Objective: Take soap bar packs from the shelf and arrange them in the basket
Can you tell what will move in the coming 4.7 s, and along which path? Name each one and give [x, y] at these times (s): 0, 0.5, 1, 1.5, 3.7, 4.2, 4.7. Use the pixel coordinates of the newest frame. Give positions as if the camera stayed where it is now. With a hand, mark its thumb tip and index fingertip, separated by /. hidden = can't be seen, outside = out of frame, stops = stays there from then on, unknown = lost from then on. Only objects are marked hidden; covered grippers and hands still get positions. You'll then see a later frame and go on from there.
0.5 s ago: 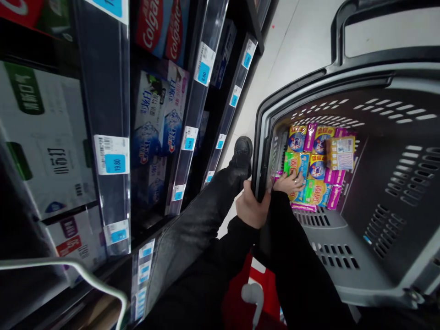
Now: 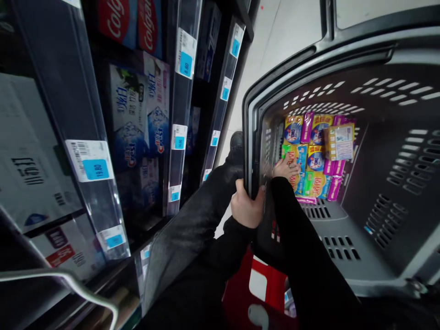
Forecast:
gray plastic shopping basket: [347, 174] [342, 170] [340, 170] [347, 177] [340, 169] [361, 172] [342, 182]
green and blue soap pack: [294, 183] [294, 184] [284, 184] hidden hidden [275, 198] [275, 198]
left hand: [259, 186]/[249, 184] [259, 186]/[246, 181] [264, 183]/[250, 179] [265, 180]/[251, 173] [269, 178]/[256, 168] [265, 176]/[250, 168] [267, 180]/[248, 162]
right hand: [282, 159]/[286, 155] [281, 171]/[287, 165] [292, 164]/[292, 161] [280, 178]/[280, 164] unknown

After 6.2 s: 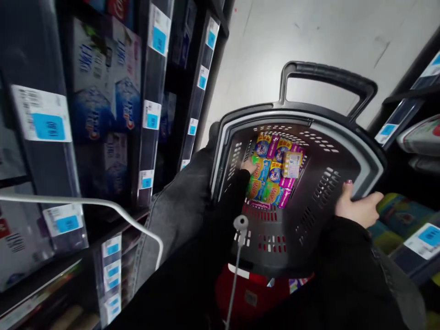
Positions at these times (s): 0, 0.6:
left hand: [256, 166]/[255, 160] [278, 170]/[259, 157]

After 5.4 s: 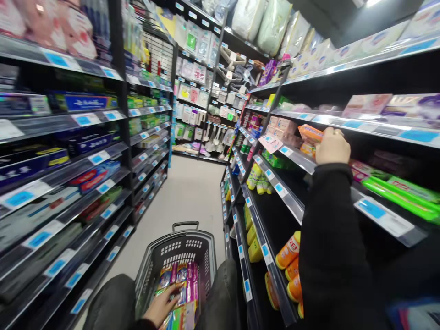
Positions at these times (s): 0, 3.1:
gray plastic shopping basket: [177, 280] [184, 260]
orange soap pack: [311, 134] [167, 310]
left hand: [182, 294]/[187, 288] [155, 275]/[149, 281]
right hand: [318, 146]/[324, 136] [155, 321]/[161, 318]

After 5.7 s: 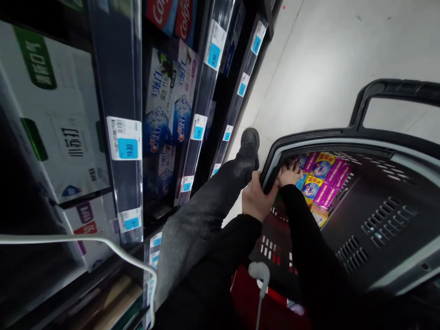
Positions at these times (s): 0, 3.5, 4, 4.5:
gray plastic shopping basket: [337, 215] outside stops
left hand: [274, 181]/[265, 177] outside unknown

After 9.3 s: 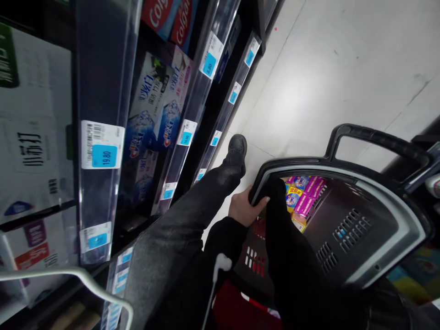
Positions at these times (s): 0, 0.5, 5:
left hand: [266, 198]/[257, 194] [266, 200]/[248, 184] unknown

